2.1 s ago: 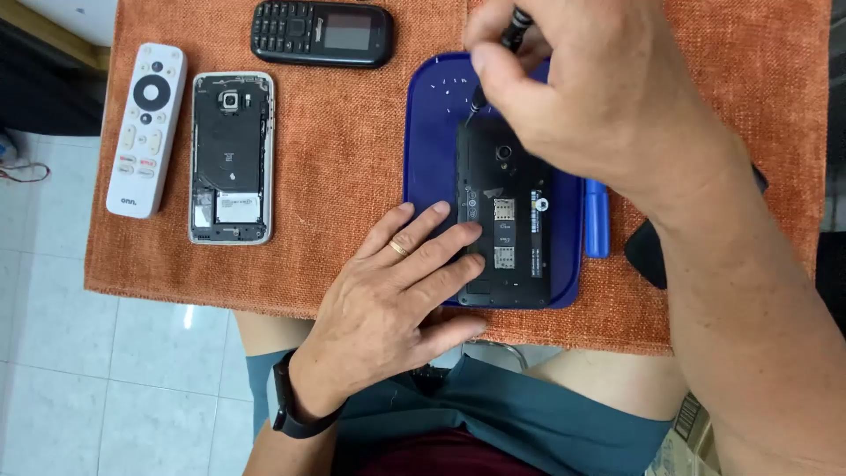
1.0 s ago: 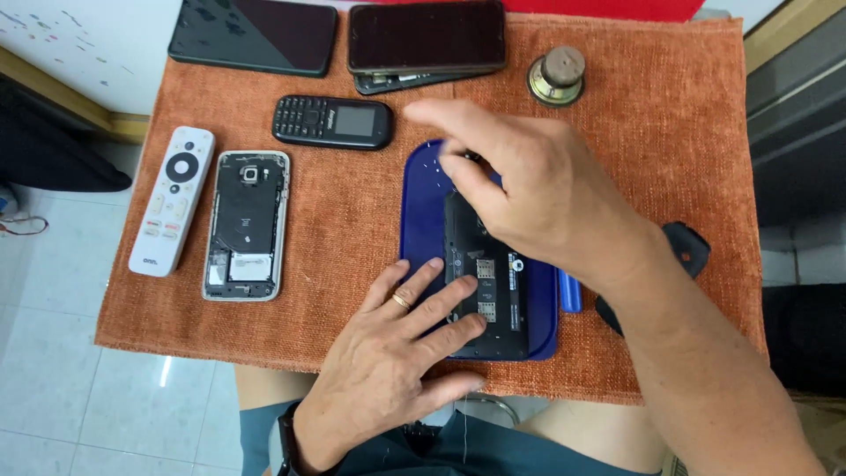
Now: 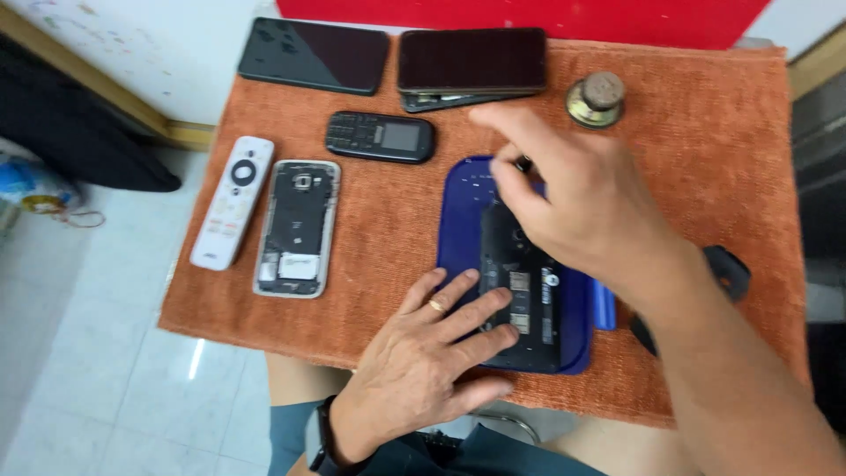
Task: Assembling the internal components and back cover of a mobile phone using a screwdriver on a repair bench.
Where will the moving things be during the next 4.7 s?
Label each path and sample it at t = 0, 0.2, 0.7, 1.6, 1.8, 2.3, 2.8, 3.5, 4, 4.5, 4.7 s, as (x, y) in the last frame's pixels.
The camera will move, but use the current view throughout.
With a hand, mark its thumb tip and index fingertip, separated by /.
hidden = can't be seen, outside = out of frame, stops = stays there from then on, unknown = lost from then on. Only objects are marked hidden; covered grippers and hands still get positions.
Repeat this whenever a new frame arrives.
left hand: (514, 387)/(515, 332) (512, 386)/(512, 335) (509, 385)/(513, 333) (510, 380)/(511, 333) (509, 377)/(510, 333) (508, 378)/(510, 331) (513, 383)/(511, 336) (491, 379)/(504, 357) (515, 369)/(511, 322) stops
right hand: (507, 158)/(478, 115) (484, 168)/(468, 126) (496, 174)/(470, 122) (496, 177)/(465, 142) (505, 178)/(474, 123) (510, 157)/(487, 112) (500, 163)/(479, 120) (500, 161)/(489, 110) (501, 159)/(479, 118) (478, 166)/(484, 115) (511, 183)/(459, 141)

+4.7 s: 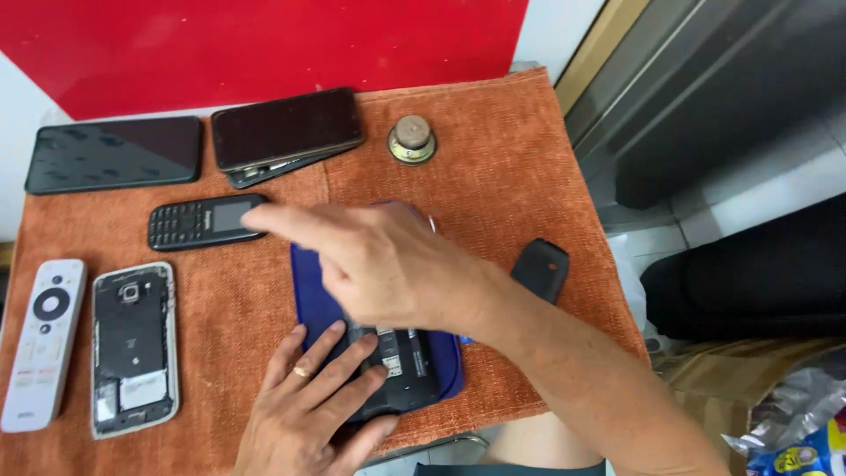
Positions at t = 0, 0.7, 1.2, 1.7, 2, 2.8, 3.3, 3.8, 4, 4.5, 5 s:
right hand: (330, 243)/(251, 224) (306, 227)/(265, 215) (317, 239)/(254, 221) (324, 222)/(264, 198) (322, 232)/(262, 206) (301, 235)/(278, 183) (304, 237)/(276, 197) (322, 242)/(247, 223) (311, 228)/(277, 204) (316, 242)/(248, 217) (331, 222)/(269, 184)

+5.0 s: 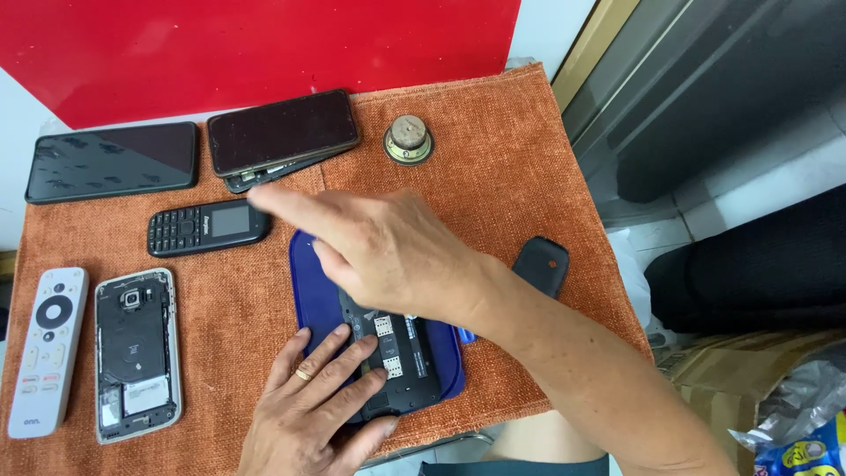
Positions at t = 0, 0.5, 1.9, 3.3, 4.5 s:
black precision screwdriver: hidden hidden (405, 157) (386, 169) (428, 188)
right hand: (327, 226)/(263, 190) (306, 233)/(267, 208) (373, 142)/(362, 87) (366, 166)/(343, 122) (421, 183)/(426, 158)

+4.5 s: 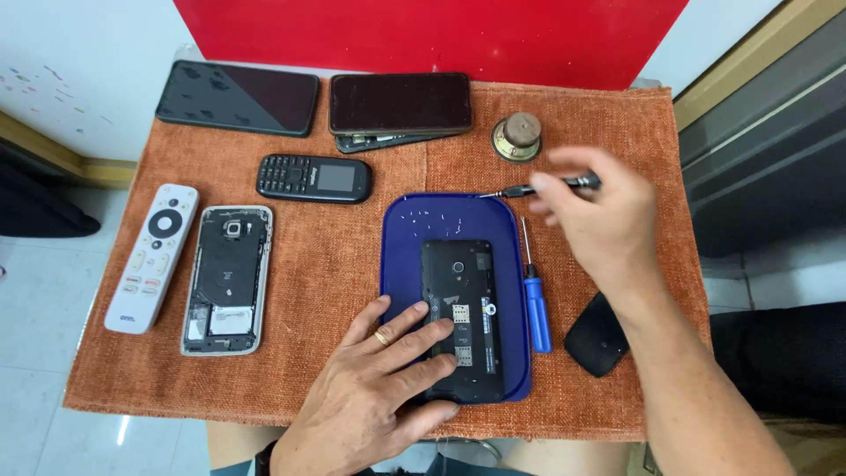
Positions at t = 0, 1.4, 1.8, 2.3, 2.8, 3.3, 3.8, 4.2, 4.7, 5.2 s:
black precision screwdriver: (539, 188) (520, 235) (505, 247) (512, 249) (512, 250) (517, 266) hidden hidden hidden hidden
left hand: (458, 408)/(452, 364) (455, 300)/(435, 265) (445, 288)/(441, 274) (449, 294)/(442, 278) (445, 292)/(441, 281) (446, 298)/(438, 280) (412, 340)/(429, 327) (404, 336)/(428, 329) (414, 350)/(428, 333) (390, 345)/(426, 330)
right hand: (536, 181)/(546, 158) (522, 217)/(525, 199) (508, 228)/(509, 207) (516, 232)/(517, 206) (514, 237)/(518, 208) (512, 258)/(526, 213) (424, 372)/(418, 361) (412, 376)/(402, 356) (405, 409)/(366, 400) (391, 406)/(377, 394)

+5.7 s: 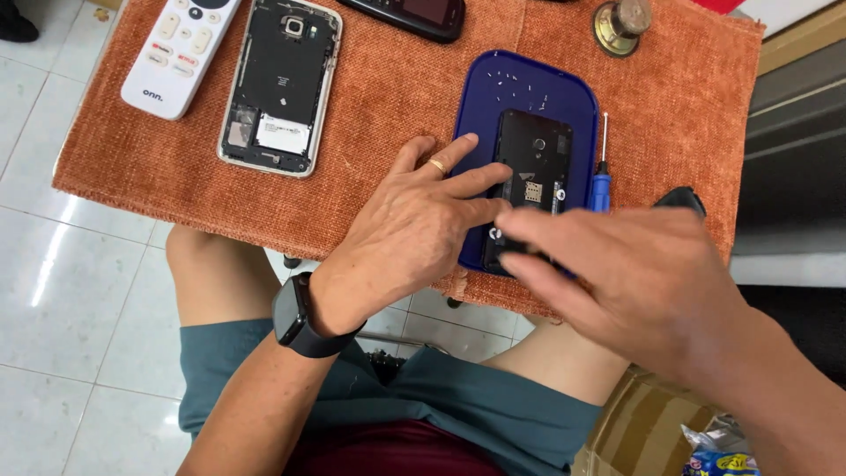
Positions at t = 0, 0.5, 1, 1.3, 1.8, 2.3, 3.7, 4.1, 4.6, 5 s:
left hand: (454, 217)/(503, 210) (471, 210)/(495, 208) (500, 227)/(504, 202) (498, 232)/(491, 214) (505, 237)/(502, 214) (508, 239)/(514, 192) (506, 241)/(499, 216) (492, 237)/(510, 211) (507, 240)/(500, 216) (504, 238)/(509, 216)
right hand: (507, 256)/(507, 228) (507, 247)/(490, 224) (553, 283)/(484, 242) (560, 275)/(494, 239) (546, 252)/(505, 237) (530, 259)/(498, 225) (530, 247)/(506, 233) (544, 287)/(490, 242) (533, 253)/(509, 233) (535, 294)/(490, 274)

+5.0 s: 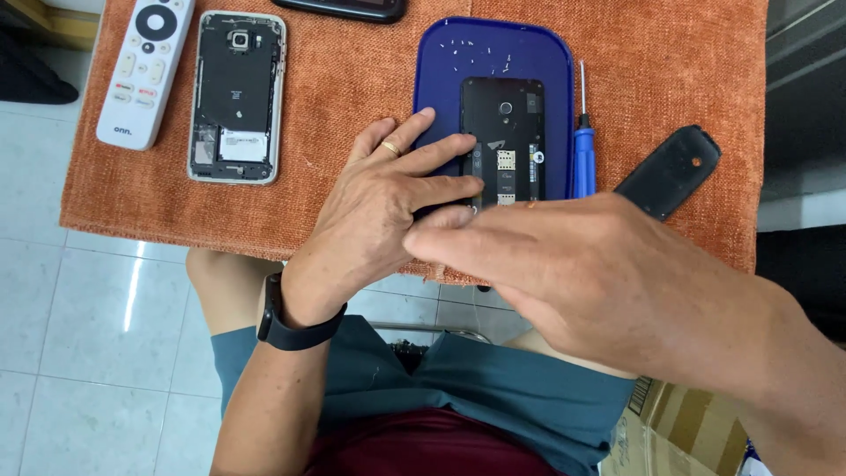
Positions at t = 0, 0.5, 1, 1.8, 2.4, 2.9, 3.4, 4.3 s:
right hand: (478, 267)/(419, 252) (487, 229)/(429, 235) (459, 234)/(424, 204) (488, 261)/(422, 238) (488, 239)/(435, 217) (471, 216)/(462, 187) (484, 246)/(444, 201) (511, 241)/(474, 241)

